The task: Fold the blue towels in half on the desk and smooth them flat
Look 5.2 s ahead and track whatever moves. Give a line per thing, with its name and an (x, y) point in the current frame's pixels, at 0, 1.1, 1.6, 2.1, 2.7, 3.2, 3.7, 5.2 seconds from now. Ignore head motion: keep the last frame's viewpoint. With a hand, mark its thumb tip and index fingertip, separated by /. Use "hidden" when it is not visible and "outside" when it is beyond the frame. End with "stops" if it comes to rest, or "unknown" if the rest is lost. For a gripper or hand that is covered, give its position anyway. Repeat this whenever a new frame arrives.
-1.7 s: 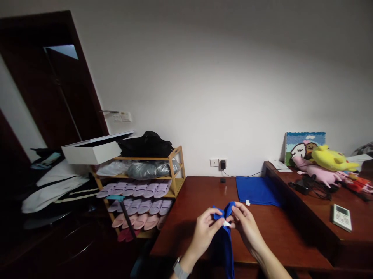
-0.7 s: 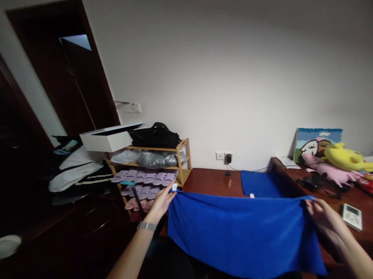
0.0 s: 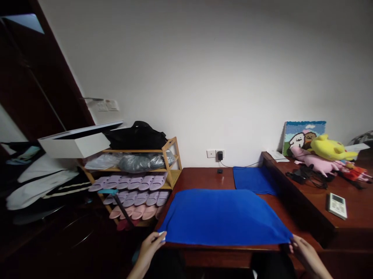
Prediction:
blue towel with white tag: (220, 215) (216, 223) (222, 217) stops
right hand: (291, 234)/(291, 235) (259, 206)/(260, 200) (261, 210)/(263, 201) unknown

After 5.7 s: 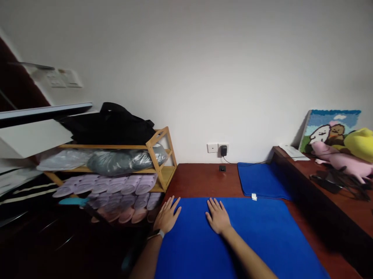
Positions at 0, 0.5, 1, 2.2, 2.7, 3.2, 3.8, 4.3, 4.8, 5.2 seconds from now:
left hand: (180, 207)/(179, 197) (179, 207)/(179, 197) (179, 207)/(179, 197) (178, 207)/(178, 197) (178, 219)/(178, 209) (176, 245)/(178, 227) (176, 244)/(178, 226) (175, 242)/(177, 225) (180, 222)/(181, 211) (183, 211)/(181, 200)
right hand: (208, 211)/(209, 200) (282, 211)/(283, 201) (282, 210)/(281, 202) (275, 207)/(278, 199) (253, 216)/(253, 205) (196, 249)/(200, 229) (306, 255)/(299, 232) (221, 220)/(221, 205) (206, 218)/(210, 205) (210, 213)/(214, 201)

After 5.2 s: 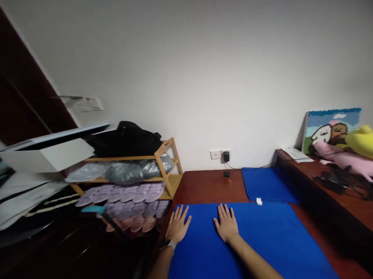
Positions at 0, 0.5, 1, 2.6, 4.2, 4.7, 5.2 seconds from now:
blue towel with white tag: (241, 239) (241, 239) (241, 239) (235, 247) (197, 243) (192, 266) outside
left hand: (190, 217)/(188, 206) (190, 215)/(187, 205) (190, 215)/(188, 205) outside unknown
right hand: (215, 217)/(219, 206) (286, 213)/(289, 203) (287, 212)/(290, 203) (285, 200)/(282, 198) (181, 210)/(176, 212) (211, 200)/(206, 202) (269, 213)/(263, 205)

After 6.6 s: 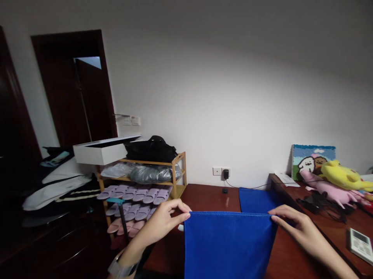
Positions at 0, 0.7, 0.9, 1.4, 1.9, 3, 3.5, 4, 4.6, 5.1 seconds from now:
blue towel with white tag: (227, 256) (249, 238) (240, 237) (220, 244) (215, 242) stops
left hand: (190, 215)/(187, 219) (209, 222)/(213, 228) (204, 227)/(204, 229) (188, 258)/(187, 259) (184, 249)/(188, 251) (232, 230)/(232, 221) (205, 220)/(203, 212) (204, 218)/(203, 210) (224, 227)/(224, 218) (202, 221)/(199, 213)
right hand: (274, 220)/(269, 217) (272, 199)/(269, 194) (233, 186)/(229, 185) (240, 255)/(241, 241) (238, 258)/(240, 244) (235, 225)/(239, 218) stops

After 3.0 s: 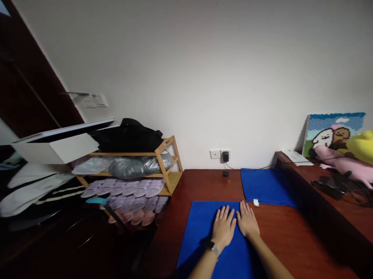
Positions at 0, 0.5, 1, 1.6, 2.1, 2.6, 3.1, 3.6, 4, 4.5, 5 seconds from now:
left hand: (234, 221)/(234, 209) (204, 209)/(201, 200) (202, 208)/(200, 199) (225, 216)/(224, 205) (200, 211)/(197, 202) (237, 215)/(237, 205) (201, 210)/(197, 200) (239, 214)/(237, 204) (202, 220)/(197, 209) (200, 222)/(194, 211) (238, 239)/(235, 222)
right hand: (238, 212)/(242, 203) (238, 212)/(242, 203) (240, 213)/(243, 204) (240, 215)/(243, 205) (239, 214)/(242, 204) (239, 214)/(241, 203) (238, 212)/(241, 202) (239, 212)/(240, 202) (239, 212)/(241, 202) (241, 234)/(245, 221) (241, 234)/(246, 221)

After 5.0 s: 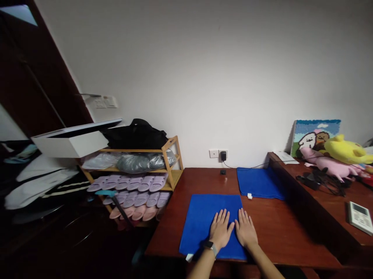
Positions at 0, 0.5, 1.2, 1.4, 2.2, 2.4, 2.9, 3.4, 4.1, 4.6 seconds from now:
blue towel with white tag: (214, 224) (214, 224) (214, 224) (214, 224) (214, 224) (214, 224) (214, 224) (214, 224) (200, 215) (199, 217)
left hand: (232, 223)/(230, 211) (198, 228)/(194, 214) (198, 230)/(194, 215) (201, 224)/(197, 211) (199, 227)/(196, 212) (200, 226)/(197, 212) (207, 216)/(204, 204) (209, 205)/(206, 196) (185, 209)/(183, 199) (186, 208)/(184, 198)
right hand: (236, 221)/(239, 210) (236, 223)/(240, 213) (238, 238)/(241, 224) (237, 238)/(241, 225) (238, 233)/(242, 221) (235, 210)/(238, 201) (234, 203)/(237, 195) (232, 201)/(236, 195) (237, 198)/(238, 191) (234, 200)/(237, 193)

